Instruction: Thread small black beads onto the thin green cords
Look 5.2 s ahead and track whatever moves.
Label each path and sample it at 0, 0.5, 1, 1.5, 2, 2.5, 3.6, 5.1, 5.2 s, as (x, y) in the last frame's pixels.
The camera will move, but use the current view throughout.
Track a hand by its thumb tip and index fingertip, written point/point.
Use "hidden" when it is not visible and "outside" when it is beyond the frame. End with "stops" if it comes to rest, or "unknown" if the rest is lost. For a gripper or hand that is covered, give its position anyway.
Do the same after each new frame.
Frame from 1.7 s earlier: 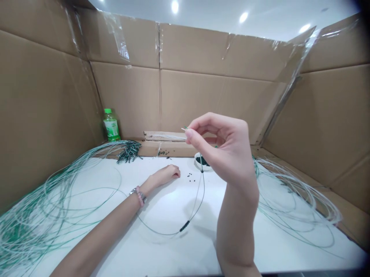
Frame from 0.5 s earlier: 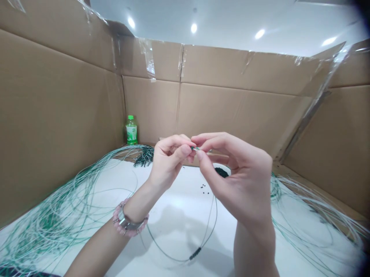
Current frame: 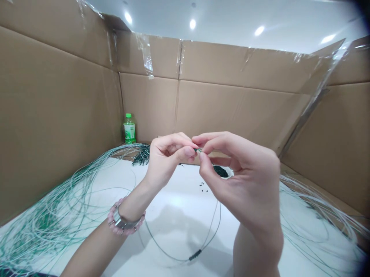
thin green and white cords with beads: (195, 255) (195, 249) (195, 239) (186, 251) (185, 252) (189, 244) (192, 240) (220, 237) (216, 234)
small black bead: (195, 150) (196, 149) (196, 143) (194, 142) (194, 143) (196, 145) hidden hidden hidden
left hand: (194, 149)/(197, 150) (195, 151)/(198, 149) (196, 144)/(199, 144) (193, 142)/(196, 143) (193, 143)/(197, 144) (195, 148)/(197, 146) (194, 140)/(195, 145) (202, 145)/(198, 150) (196, 138)/(192, 144)
right hand: (202, 159)/(198, 160) (201, 156)/(196, 158) (203, 149)/(198, 151) (204, 150)/(197, 154) (203, 152)/(198, 156) (202, 149)/(196, 153) (197, 146)/(194, 150) (222, 137)/(228, 145) (215, 138)/(219, 146)

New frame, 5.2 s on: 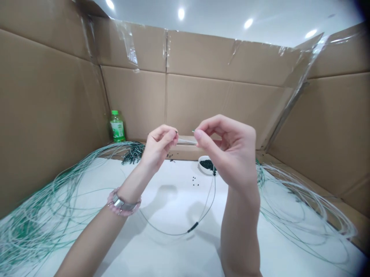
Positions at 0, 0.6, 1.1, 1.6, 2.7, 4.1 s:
thin green and white cords with beads: (193, 227) (157, 254) (158, 249) (161, 240) (161, 250) (162, 245)
small black bead: (176, 133) (166, 136) (169, 137) (169, 135) (169, 140) (174, 138)
left hand: (180, 133)/(178, 139) (167, 132)/(165, 145) (168, 134)/(168, 144) (168, 133)/(172, 136) (169, 138)/(172, 141) (173, 137)/(175, 139)
right hand: (195, 132)/(198, 140) (175, 141)/(172, 145) (174, 142)/(171, 147) (176, 141)/(173, 142) (180, 144)/(179, 150) (180, 146)/(177, 149)

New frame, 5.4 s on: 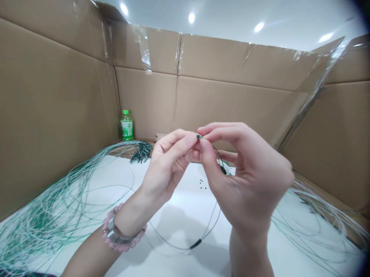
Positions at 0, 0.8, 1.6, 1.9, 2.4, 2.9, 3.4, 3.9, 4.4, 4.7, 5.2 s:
thin green and white cords with beads: (195, 244) (192, 245) (196, 238) (193, 241) (186, 242) (187, 245) (190, 239) (191, 230) (190, 242) (190, 240) (190, 243)
small black bead: (198, 137) (199, 137) (198, 136) (197, 135) (197, 135) (193, 133) (192, 136) (199, 169) hidden hidden hidden
left hand: (198, 133)/(203, 147) (198, 133)/(201, 145) (198, 133)/(200, 145) (197, 131)/(198, 147) (194, 133)/(199, 141) (193, 131)/(196, 136) (190, 135)/(197, 140) (186, 132)/(186, 138) (190, 132)/(192, 140) (194, 138)/(194, 142) (189, 143)/(188, 145)
right hand: (206, 145)/(201, 145) (206, 139)/(203, 143) (204, 142)/(201, 143) (204, 140)/(202, 142) (201, 140)/(200, 145) (199, 139)/(196, 134) (196, 140)/(198, 129) (196, 168)/(191, 156) (197, 141)/(195, 144) (197, 142)/(197, 146) (195, 146)/(194, 151)

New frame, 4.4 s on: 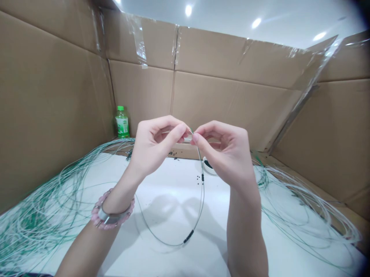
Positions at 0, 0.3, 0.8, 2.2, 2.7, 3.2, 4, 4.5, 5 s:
thin green and white cords with beads: (188, 237) (188, 235) (188, 238) (198, 237) (212, 232) (204, 230) (192, 243) stops
left hand: (187, 127)/(190, 137) (191, 134)/(191, 138) (186, 139)/(186, 142) (212, 171)/(209, 171) unknown
right hand: (194, 137)/(193, 140) (195, 138)/(195, 142) (193, 142)/(192, 147) (206, 138)/(204, 146) (215, 136)/(215, 145) (215, 134)/(216, 141) (202, 147)/(198, 148) stops

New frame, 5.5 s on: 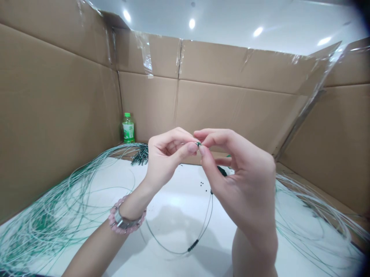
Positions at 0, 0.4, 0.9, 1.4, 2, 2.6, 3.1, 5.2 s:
thin green and white cords with beads: (193, 245) (190, 252) (188, 259) (190, 251) (186, 249) (190, 241) (188, 243) (215, 230)
right hand: (202, 151)/(201, 151) (204, 151)/(200, 152) (202, 145)/(201, 145) (203, 145)/(200, 142) (204, 147)/(198, 146) (204, 147)/(198, 145) (198, 143)/(196, 131) (220, 143)/(222, 149)

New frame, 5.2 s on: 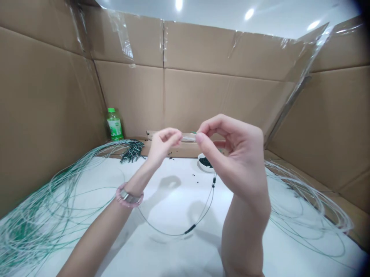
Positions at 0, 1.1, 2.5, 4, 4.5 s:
thin green and white cords with beads: (190, 229) outside outside outside (145, 273)
small black bead: hidden (149, 151) (161, 154) (159, 145) (162, 144)
left hand: (183, 132)/(183, 138) (153, 156)/(146, 150) (163, 155)/(161, 154) (160, 147)/(158, 146) (162, 146)/(160, 141)
right hand: (199, 136)/(200, 143) (161, 164)/(155, 165) (171, 163)/(163, 166) (170, 157)/(163, 157) (169, 154)/(160, 154)

